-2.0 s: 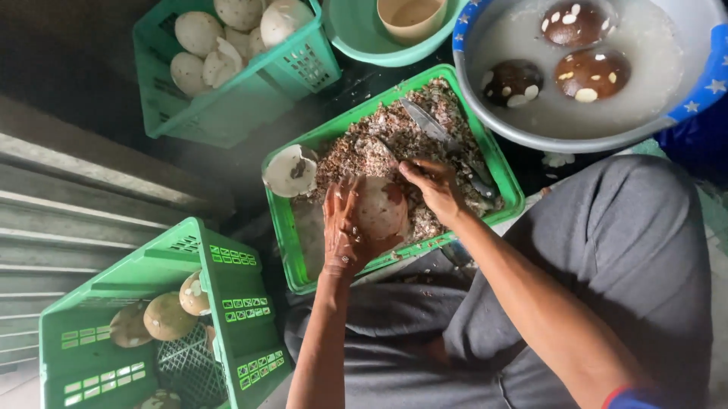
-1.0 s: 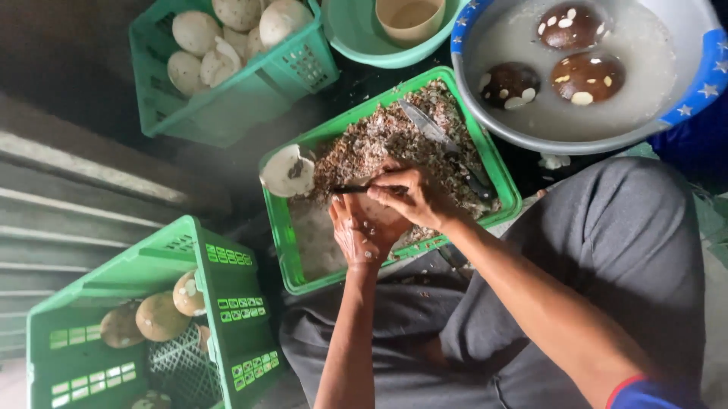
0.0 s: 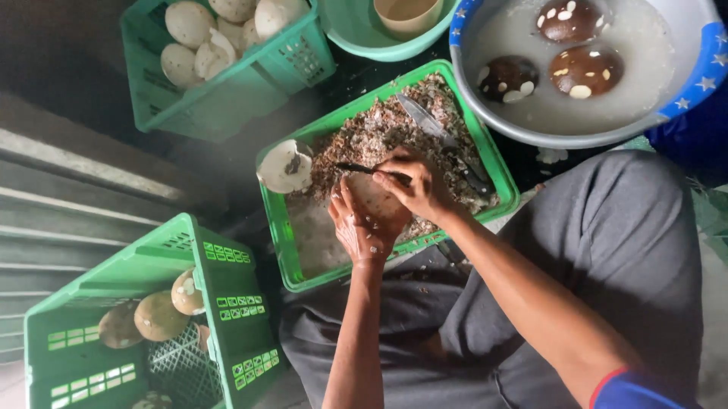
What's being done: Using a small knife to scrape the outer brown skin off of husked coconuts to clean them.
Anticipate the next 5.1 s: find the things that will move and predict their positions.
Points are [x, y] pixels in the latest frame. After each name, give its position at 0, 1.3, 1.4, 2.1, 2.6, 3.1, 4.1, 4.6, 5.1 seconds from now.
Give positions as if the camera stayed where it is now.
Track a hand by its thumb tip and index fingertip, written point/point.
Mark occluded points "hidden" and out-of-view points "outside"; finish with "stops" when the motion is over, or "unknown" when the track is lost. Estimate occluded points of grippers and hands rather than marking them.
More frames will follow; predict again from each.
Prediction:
pale scraped coconut: [374, 199] [379, 204] [379, 208] [376, 214] [383, 211] [379, 204] [378, 197] [379, 201] [370, 209]
small black scraping knife: [362, 169] [401, 160] [407, 160] [360, 193] [391, 168] [373, 173] [370, 166] [390, 160] [347, 201]
left hand: [407, 219]/[349, 186] [399, 224]/[348, 184] [400, 220]/[346, 185] [401, 226]/[356, 185] [410, 235]/[359, 180] [406, 226]/[354, 184] [396, 225]/[349, 180] [400, 231]/[353, 183] [414, 221]/[351, 188]
right hand: [376, 182]/[377, 183] [405, 174]/[404, 175] [408, 174]/[407, 175] [377, 193]/[380, 194] [398, 175]/[394, 179] [380, 184]/[378, 185] [381, 182]/[379, 182] [398, 174]/[394, 175] [367, 197]/[367, 197]

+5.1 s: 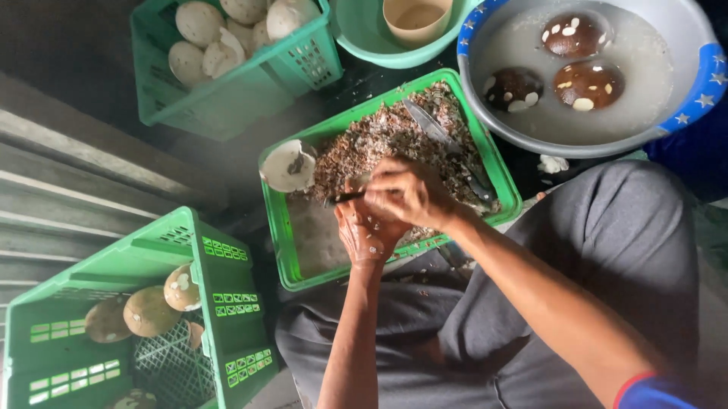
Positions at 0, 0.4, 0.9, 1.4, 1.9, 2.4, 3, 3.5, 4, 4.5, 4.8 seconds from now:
pale scraped coconut: [373, 206] [382, 203] [384, 199] [380, 197] [380, 193] [381, 195] [384, 196] [385, 199] [388, 195] [376, 194] [383, 195]
small black scraping knife: [350, 197] [389, 170] [414, 150] [364, 172] [374, 164] [399, 154] [365, 162] [372, 162] [377, 162] [396, 159] [405, 152]
left hand: [417, 218]/[354, 184] [405, 227]/[347, 186] [402, 220]/[355, 174] [405, 216]/[362, 174] [401, 222]/[358, 178] [411, 212]/[351, 177] [416, 217]/[361, 177] [420, 213]/[359, 176] [417, 209]/[358, 176] [409, 204]/[354, 175] [409, 217]/[351, 174]
right hand: [371, 193]/[371, 193] [390, 187]/[387, 185] [414, 165]/[412, 163] [381, 182]/[380, 180] [384, 178]/[385, 178] [409, 169]/[406, 169] [380, 175]/[380, 173] [382, 174]/[382, 175] [385, 172]/[384, 174] [404, 170]/[399, 170] [409, 177]/[411, 173]

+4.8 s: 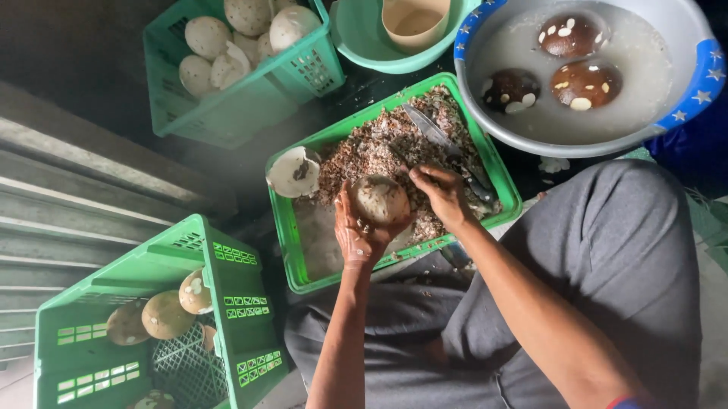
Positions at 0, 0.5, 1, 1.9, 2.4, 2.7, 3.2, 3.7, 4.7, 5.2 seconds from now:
small black scraping knife: [402, 159] [359, 167] [369, 169] [400, 166] [357, 193] [363, 191] [359, 181] [382, 167] [386, 172] [362, 188]
left hand: [406, 222]/[349, 181] [410, 218]/[357, 185] [411, 212]/[356, 181] [414, 232]/[361, 179] [414, 221]/[363, 185] [416, 219]/[355, 178] [422, 220]/[358, 180] [421, 220]/[356, 181] [411, 221]/[352, 185] [415, 221]/[361, 178]
right hand: [405, 183]/[408, 179] [372, 180]/[374, 180] [379, 180]/[379, 178] [409, 176]/[407, 171] [377, 192]/[376, 190] [384, 189]/[383, 187] [375, 189]/[374, 185] [390, 181]/[389, 183] [397, 182]/[396, 179] [376, 187]/[377, 187]

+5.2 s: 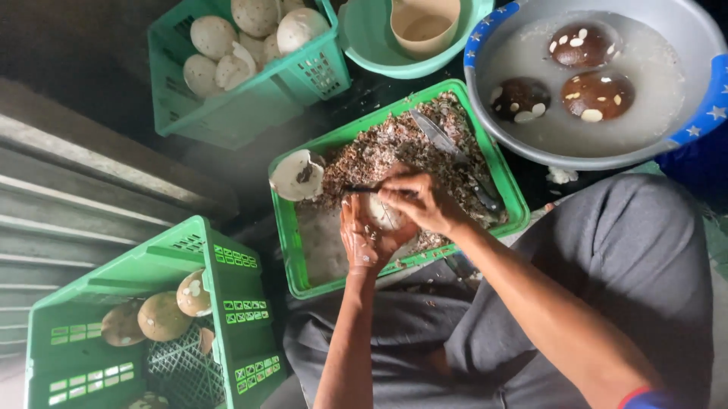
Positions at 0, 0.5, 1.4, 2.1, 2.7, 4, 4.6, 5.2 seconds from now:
small black scraping knife: [365, 190] [365, 188] [363, 182] [366, 185] [376, 170] [406, 152] [358, 236] [405, 160]
left hand: [417, 225]/[364, 180] [413, 217]/[361, 178] [421, 221]/[361, 182] [415, 213]/[351, 180] [419, 219]/[356, 184] [414, 227]/[356, 178] [410, 206]/[362, 181] [412, 249]/[372, 178]
right hand: [379, 190]/[380, 189] [378, 185]/[375, 181] [379, 190]/[380, 190] [381, 184]/[380, 185] [385, 184]/[384, 185] [414, 166]/[411, 167] [376, 229]/[378, 226] [425, 176]/[421, 173]

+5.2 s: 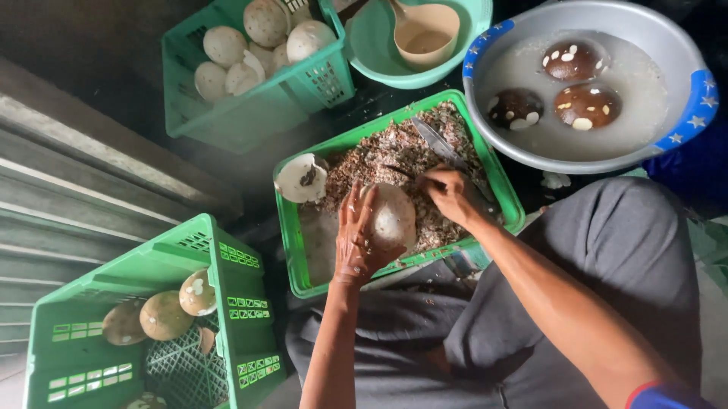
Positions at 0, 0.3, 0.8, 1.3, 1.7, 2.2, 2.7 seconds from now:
pale scraped coconut: [387, 217] [391, 212] [396, 202] [468, 104] [546, 85] [545, 114] [552, 115]
small black scraping knife: [400, 172] [403, 171] [391, 176] [380, 180] stops
left hand: [408, 254]/[370, 185] [415, 239]/[376, 182] [424, 226]/[370, 175] [507, 128]/[432, 85] [551, 133]/[503, 74] [511, 133]/[504, 137] [495, 112]/[504, 107]
right hand: [420, 185]/[416, 183] [431, 184]/[421, 176] [422, 174]/[420, 168] [474, 103]/[476, 64] [542, 82]/[549, 46] [572, 82]/[570, 82] [549, 90]/[560, 59]

